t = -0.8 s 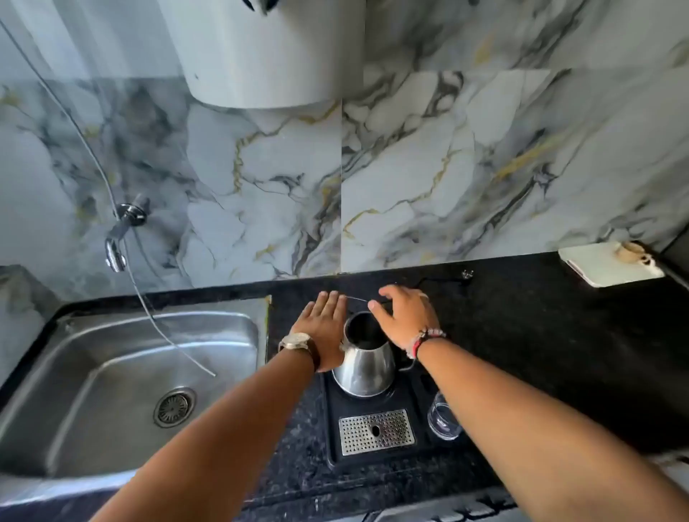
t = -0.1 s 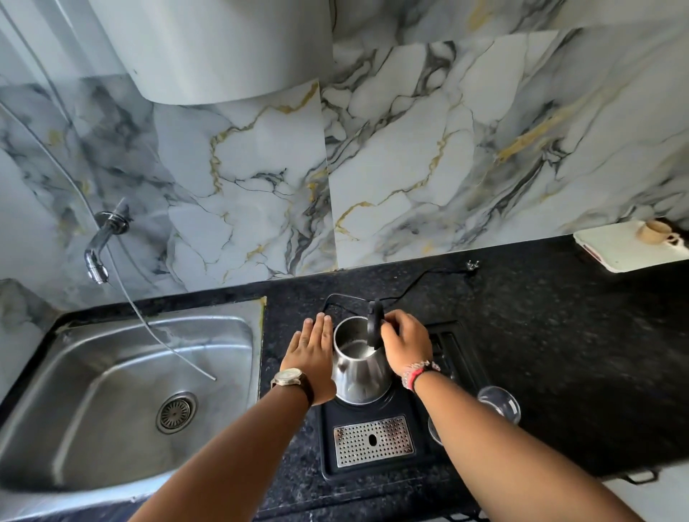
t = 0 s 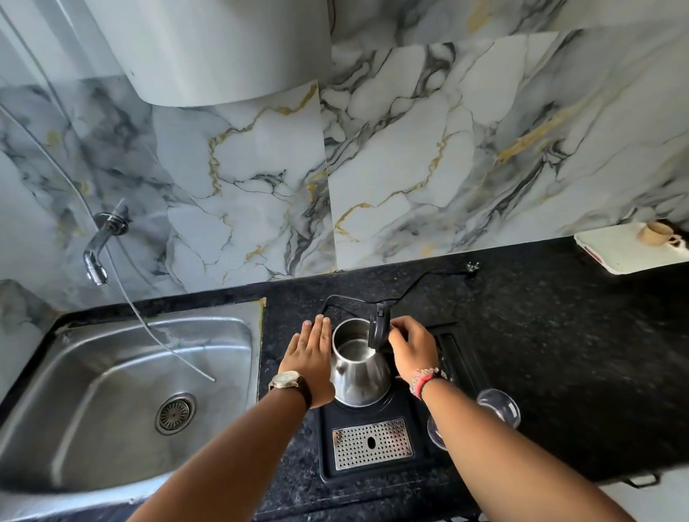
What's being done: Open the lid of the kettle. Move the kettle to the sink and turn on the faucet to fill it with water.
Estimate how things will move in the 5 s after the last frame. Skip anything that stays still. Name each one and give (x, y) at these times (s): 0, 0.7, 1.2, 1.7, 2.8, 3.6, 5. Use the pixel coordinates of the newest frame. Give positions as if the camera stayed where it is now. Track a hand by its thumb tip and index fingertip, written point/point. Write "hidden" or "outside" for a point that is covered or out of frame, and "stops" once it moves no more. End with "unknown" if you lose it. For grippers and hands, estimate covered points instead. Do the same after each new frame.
stainless steel kettle: (360, 366) (327, 346) (225, 362) (170, 360) (147, 336) (147, 341) (148, 342)
black hinged kettle lid: (378, 325) (329, 302) (225, 312) (164, 316) (145, 296) (144, 300) (143, 301)
chrome faucet: (100, 244) (100, 244) (100, 244) (82, 242) (104, 244) (114, 250) (114, 250)
left hand: (326, 375)/(323, 319) (300, 350)/(278, 302) (173, 367)/(170, 317) (93, 277)/(82, 276) (93, 273)/(92, 277) (97, 350)/(99, 305) (95, 352)/(97, 306)
right hand: (389, 328)/(386, 333) (357, 302)/(368, 331) (250, 313)/(253, 340) (183, 313)/(191, 338) (161, 298)/(165, 319) (158, 299)/(166, 320) (155, 300)/(167, 321)

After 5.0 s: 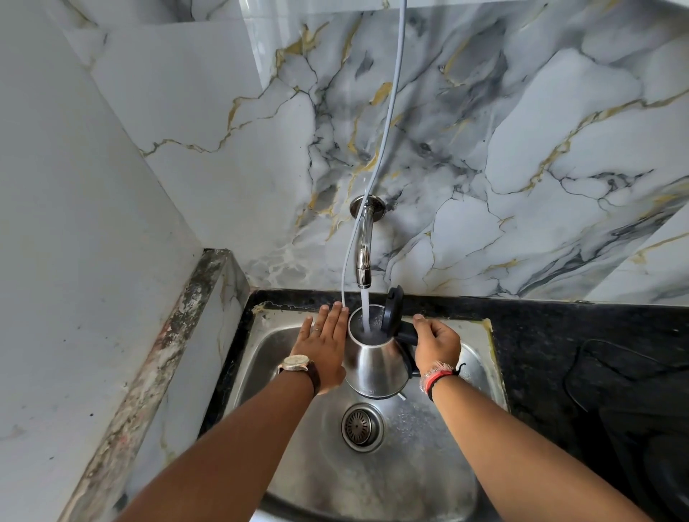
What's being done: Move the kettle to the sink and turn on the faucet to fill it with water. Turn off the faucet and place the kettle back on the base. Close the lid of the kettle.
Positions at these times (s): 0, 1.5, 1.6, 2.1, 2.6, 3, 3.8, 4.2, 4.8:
stainless steel kettle: (377, 355) (374, 349) (374, 349) (390, 363) (493, 411) (680, 467) outside outside outside
black hinged kettle lid: (392, 311) (391, 305) (392, 305) (412, 317) (540, 362) outside outside outside outside
left hand: (337, 362)/(342, 308) (380, 270)/(352, 271) (365, 278)/(357, 274) (351, 369)/(356, 306) (437, 391)/(461, 337) (614, 433)/(638, 378) outside outside outside
right hand: (418, 316)/(416, 341) (418, 310)/(419, 339) (419, 310)/(421, 339) (441, 325)/(433, 341) (574, 376)/(574, 417) outside outside outside outside

